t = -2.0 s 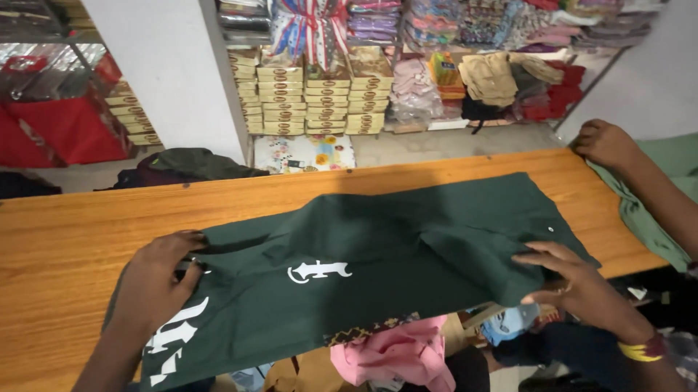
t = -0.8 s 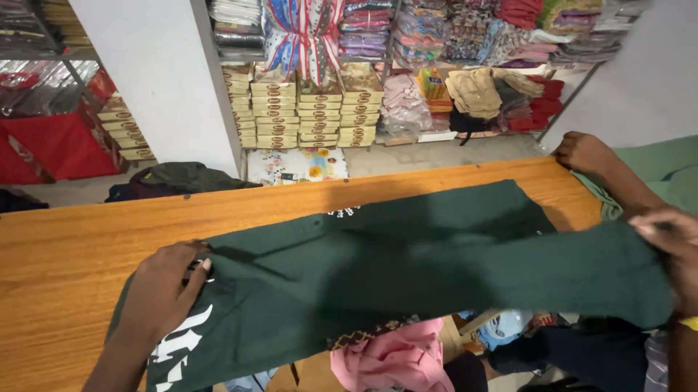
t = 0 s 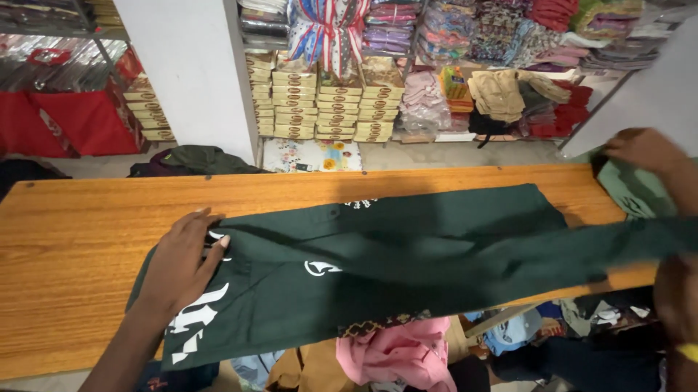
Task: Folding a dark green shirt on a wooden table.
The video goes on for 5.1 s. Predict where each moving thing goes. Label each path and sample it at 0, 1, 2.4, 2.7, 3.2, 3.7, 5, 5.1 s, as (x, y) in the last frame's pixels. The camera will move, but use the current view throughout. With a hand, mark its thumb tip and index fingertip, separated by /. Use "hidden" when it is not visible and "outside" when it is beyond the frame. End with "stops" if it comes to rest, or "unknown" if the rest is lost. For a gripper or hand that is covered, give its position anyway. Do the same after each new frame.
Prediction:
left hand: (225, 241)/(217, 218) (229, 245)/(235, 222) (238, 256)/(243, 221) (239, 263)/(242, 224) (242, 260)/(244, 231) (243, 261)/(248, 230) (327, 303)/(326, 262) (323, 300)/(320, 261)
right hand: (623, 172)/(614, 154) (609, 195)/(612, 189) (429, 256)/(424, 242) (357, 271)/(341, 256) (371, 268)/(359, 257) (379, 265)/(368, 253) (374, 277)/(378, 268) (359, 272)/(361, 254)

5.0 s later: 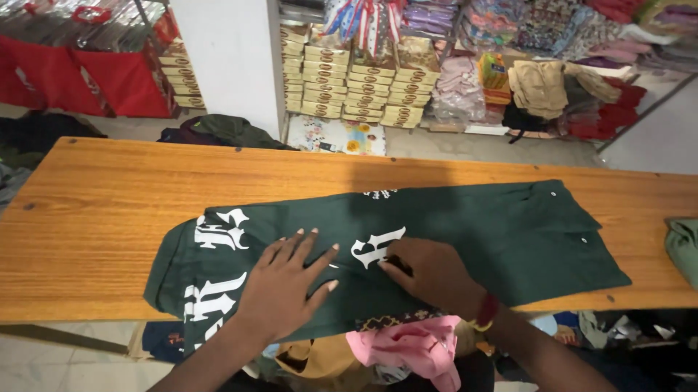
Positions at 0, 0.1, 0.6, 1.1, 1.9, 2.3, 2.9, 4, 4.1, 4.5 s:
dark green shirt with white lettering: (384, 256) (381, 255) (386, 250) (385, 245) (391, 241) (391, 241) (391, 241) (384, 242) stops
left hand: (334, 288)/(336, 246) (330, 284)/(331, 245) (317, 284)/(318, 251) (321, 244)/(321, 203) (403, 259)/(383, 193) (403, 260)/(382, 194) (442, 230)/(425, 191) (451, 245)/(445, 198) stops
right hand: (384, 266)/(388, 258) (369, 260)/(373, 242) (351, 235)/(358, 191) (392, 220)/(412, 181) (393, 226)/(403, 186) (512, 201)/(535, 177) (516, 198)/(544, 178) (574, 199)/(584, 204) (582, 195)/(590, 202) (584, 194)/(586, 187)

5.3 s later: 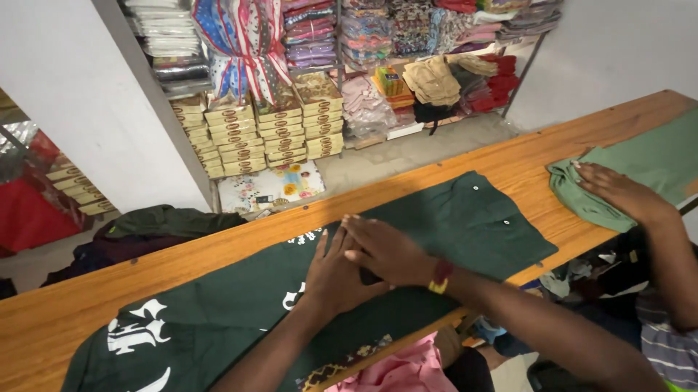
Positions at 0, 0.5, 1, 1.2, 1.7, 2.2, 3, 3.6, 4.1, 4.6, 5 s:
dark green shirt with white lettering: (325, 291) (325, 291) (325, 291) (325, 291) (325, 291) (325, 291) (255, 326) (249, 322) (250, 320) (258, 315) (250, 336)
left hand: (392, 288)/(362, 225) (384, 285)/(345, 228) (251, 326)/(194, 279) (249, 326)/(197, 278) (248, 327)/(201, 276) (235, 326)/(195, 273) (390, 255)/(372, 219) (381, 260)/(363, 225) (384, 259)/(353, 224) (363, 253)/(339, 223) (363, 254)/(353, 221)
right hand: (354, 252)/(355, 218) (425, 215)/(436, 180) (419, 213)/(431, 182) (379, 213)/(392, 199) (277, 281)/(282, 235) (415, 218)/(432, 190) (368, 228)/(377, 202) (411, 194)/(425, 192) (430, 208)/(446, 215) (446, 219)/(445, 186) (397, 212)/(376, 169)

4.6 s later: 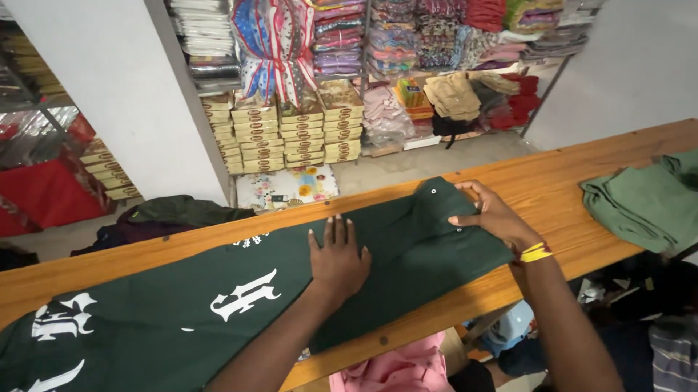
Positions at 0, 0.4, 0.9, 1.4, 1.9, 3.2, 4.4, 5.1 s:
dark green shirt with white lettering: (260, 294) (251, 300) (238, 303) (233, 300) (230, 297) (231, 300) stops
left hand: (366, 248)/(344, 217) (365, 248)/(359, 216) (297, 216)/(298, 205) (298, 203)/(297, 206) (303, 221)/(301, 214) (303, 224)/(306, 210) (355, 254)/(339, 217) (351, 258)/(339, 217)
right hand: (449, 221)/(450, 189) (400, 206)/(383, 164) (314, 261)/(302, 237) (318, 250)/(319, 228) (352, 242)/(342, 207) (355, 243)/(344, 214) (359, 229)/(356, 199) (353, 254)/(360, 219)

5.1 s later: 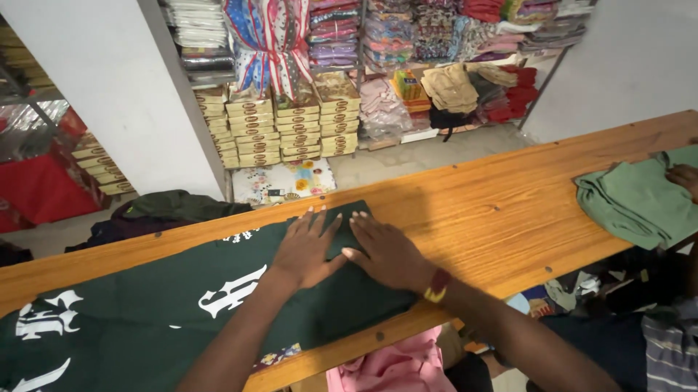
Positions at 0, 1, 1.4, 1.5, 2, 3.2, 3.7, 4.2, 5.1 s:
dark green shirt with white lettering: (229, 297) (229, 297) (229, 297) (229, 297) (222, 309) (230, 305) stops
left hand: (349, 257)/(337, 216) (369, 293)/(339, 251) (366, 295)/(334, 251) (362, 296)/(328, 251) (302, 249)/(290, 253) (315, 252)/(308, 234) (318, 254)/(307, 245) (317, 250)/(307, 250) (335, 274)/(332, 238)
right hand: (351, 253)/(358, 217) (385, 275)/(392, 226) (353, 252)/(351, 215) (344, 266)/(340, 227) (341, 271)/(337, 245) (344, 287)/(334, 285) (345, 291)/(336, 288) (348, 285)/(342, 284) (351, 264)/(350, 260)

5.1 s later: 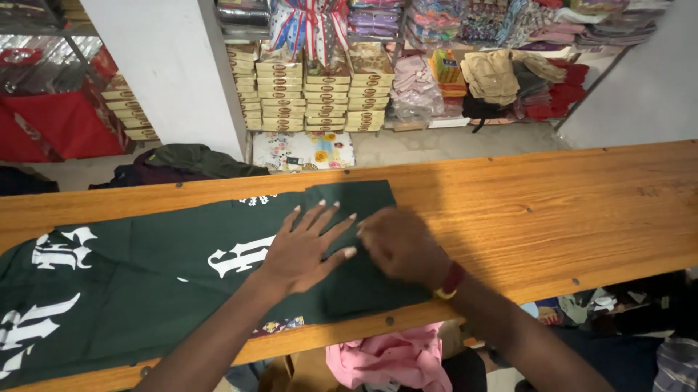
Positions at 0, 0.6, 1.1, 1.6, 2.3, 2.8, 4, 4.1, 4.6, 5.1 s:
dark green shirt with white lettering: (238, 266) (238, 266) (238, 266) (236, 270) (249, 268) (233, 270) (212, 273) (212, 273) (243, 252) (245, 252)
left hand: (351, 251)/(352, 213) (349, 256)/(349, 219) (366, 243)/(336, 197) (343, 248)/(292, 196) (319, 229)/(319, 186) (257, 260)/(248, 211) (326, 251)/(324, 212) (326, 252)/(324, 213) (354, 228)/(350, 194) (355, 219)/(358, 193)
right hand: (369, 243)/(369, 239) (383, 231)/(374, 197) (387, 220)/(386, 189) (408, 189)/(411, 187) (401, 197)/(404, 198) (397, 205)/(401, 205) (348, 188)/(342, 163) (351, 193)/(342, 168) (366, 208)/(366, 181) (376, 347)/(360, 312)

